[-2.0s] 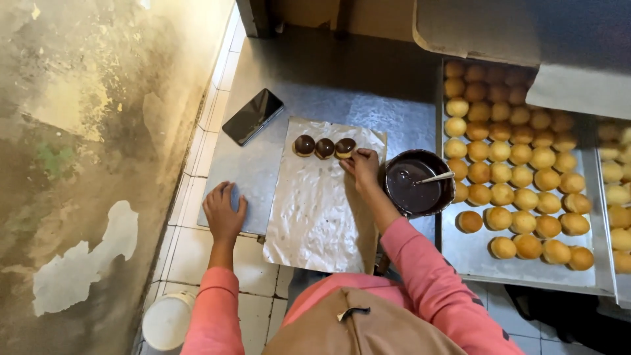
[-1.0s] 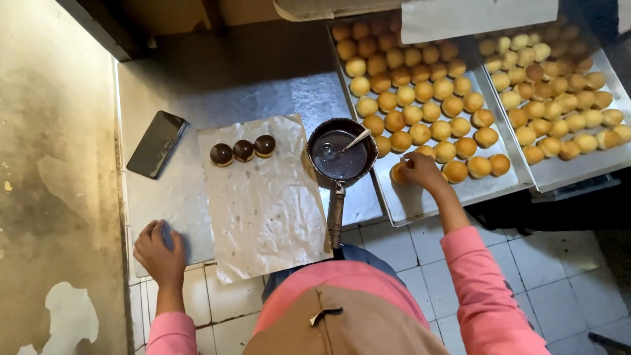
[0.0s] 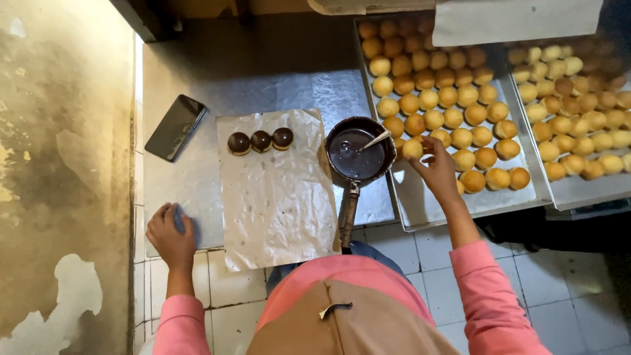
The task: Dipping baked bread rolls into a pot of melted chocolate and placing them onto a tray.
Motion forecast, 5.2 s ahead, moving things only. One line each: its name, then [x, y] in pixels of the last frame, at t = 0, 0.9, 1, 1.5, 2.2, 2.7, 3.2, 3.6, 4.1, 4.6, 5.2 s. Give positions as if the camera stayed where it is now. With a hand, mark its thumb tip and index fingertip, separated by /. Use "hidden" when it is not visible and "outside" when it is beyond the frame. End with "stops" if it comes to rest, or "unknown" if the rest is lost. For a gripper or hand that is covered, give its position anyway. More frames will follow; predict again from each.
round bread roll: [412, 150] [362, 131] [367, 127] [369, 126] [297, 122] [305, 130] [307, 135] stops
round bread roll: [397, 148] [397, 148] [397, 148] [397, 148] [397, 148] [397, 148] [397, 148] [397, 148] [397, 148] [397, 148] [400, 162]
right hand: [404, 162]/[416, 142] [368, 138]/[369, 124] [378, 133]/[377, 122] [382, 131]/[380, 126] [304, 130]/[304, 123] [311, 138]/[316, 131] [313, 141]/[316, 139] [318, 140]/[314, 144] [305, 153]/[318, 138] [367, 147]/[370, 134] [401, 167]/[407, 158]

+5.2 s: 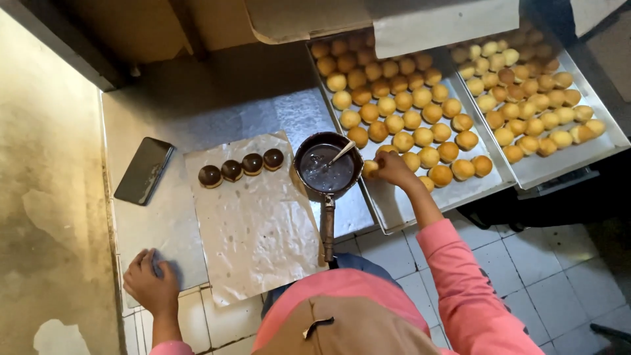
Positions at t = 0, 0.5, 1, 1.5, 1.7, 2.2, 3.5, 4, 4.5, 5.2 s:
round bread roll: [371, 170] [378, 165] [317, 163] [321, 156] [329, 148] [337, 150] [215, 195] stops
round bread roll: [386, 152] [386, 152] [386, 152] [386, 152] [386, 152] [386, 152] [386, 152] [386, 152] [378, 162] [378, 151]
right hand: [373, 175]/[377, 164] [385, 171]/[387, 160] [317, 174]/[317, 154] [319, 165]/[325, 146] [332, 155]/[339, 140] [347, 153]/[343, 151] [234, 199]/[235, 196] [373, 134]/[371, 126] [378, 172]/[385, 160] [371, 161]/[386, 146]

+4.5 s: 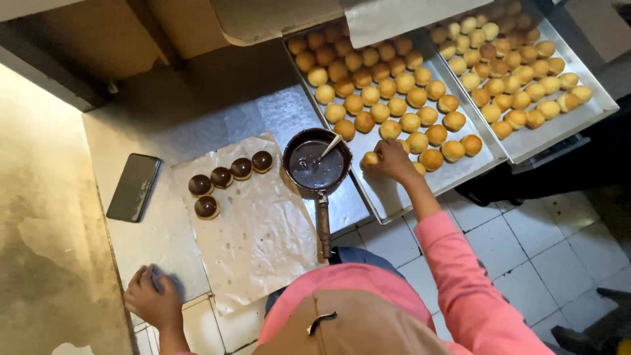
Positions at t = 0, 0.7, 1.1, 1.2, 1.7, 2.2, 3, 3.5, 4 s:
round bread roll: [371, 161] [368, 152] [306, 165] [303, 167] [326, 148] [334, 148] [246, 191] [235, 197] [230, 195]
right hand: [371, 171]/[378, 158] [362, 161]/[376, 145] [310, 179]/[303, 154] [309, 182]/[302, 158] [329, 156]/[333, 136] [350, 151]/[345, 148] [260, 187]/[256, 184] [249, 189]/[248, 188] [315, 158]/[309, 152]

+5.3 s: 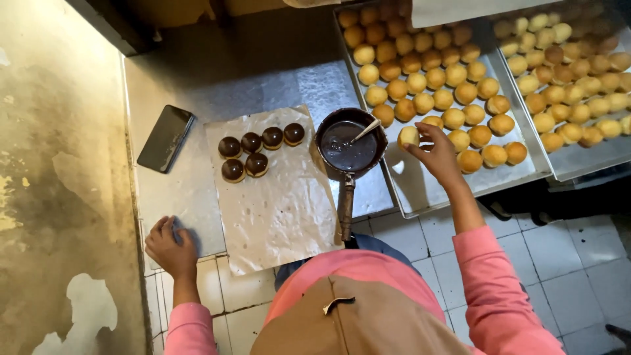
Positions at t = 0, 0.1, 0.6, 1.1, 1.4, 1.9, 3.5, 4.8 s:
round bread roll: [408, 137] [387, 133] [334, 147] [362, 129] [370, 129] [356, 126] [295, 164] [295, 164]
saucepan of melted chocolate: [350, 142] [350, 142] [350, 142] [350, 142] [350, 142] [350, 142] [350, 142] [371, 138]
right hand: [402, 149]/[414, 126] [383, 145]/[392, 121] [336, 158]/[336, 137] [367, 132]/[367, 120] [381, 134]/[376, 128] [369, 132]/[361, 126] [295, 198]/[290, 196] [455, 171]/[470, 175]

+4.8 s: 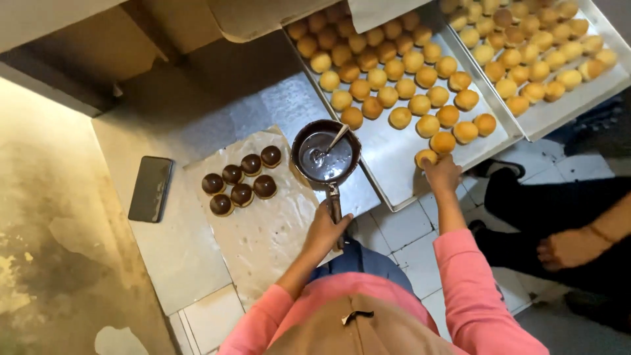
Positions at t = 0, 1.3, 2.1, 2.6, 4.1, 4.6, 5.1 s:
round bread roll: [426, 159] [328, 140] [322, 153] [333, 137] [278, 179] [268, 176] [268, 176]
left hand: [350, 214]/[328, 202] [283, 237]/[272, 216] [284, 238]/[270, 218] [282, 240]/[269, 220] [275, 245]/[262, 225] stops
right hand: [422, 159]/[438, 159] [333, 140]/[327, 129] [323, 163]/[322, 145] [340, 138]/[336, 130] [289, 190]/[290, 180] [365, 106]/[361, 101] [360, 121]/[359, 108]

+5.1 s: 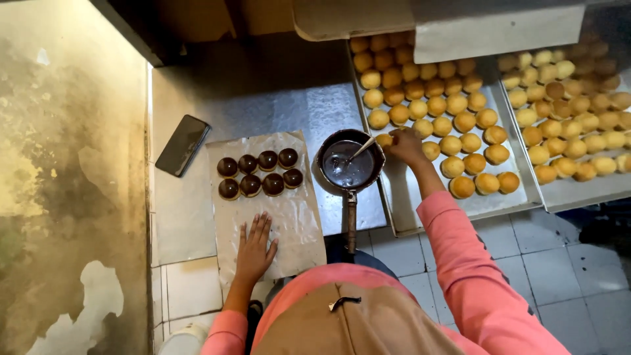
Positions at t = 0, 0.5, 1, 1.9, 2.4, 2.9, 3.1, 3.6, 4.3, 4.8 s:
round bread roll: [385, 141] [416, 151] [345, 162] [363, 148] [344, 154] [249, 204] [250, 204] [242, 210] stops
left hand: [277, 240]/[271, 218] [274, 234]/[267, 212] [205, 242]/[192, 228] [204, 243]/[194, 226] [205, 240]/[196, 223] [207, 242]/[196, 225] [208, 241]/[197, 225] [218, 227]/[198, 212] [385, 207]/[387, 190] [428, 191]/[425, 161]
right hand: [389, 145]/[391, 133] [426, 147]/[419, 143] [343, 173]/[352, 152] [378, 151]/[378, 147] [357, 161]/[353, 152] [262, 204]/[260, 200] [264, 203]/[265, 199] [271, 199]/[270, 200] [410, 151]/[411, 146] [430, 159]/[431, 152]

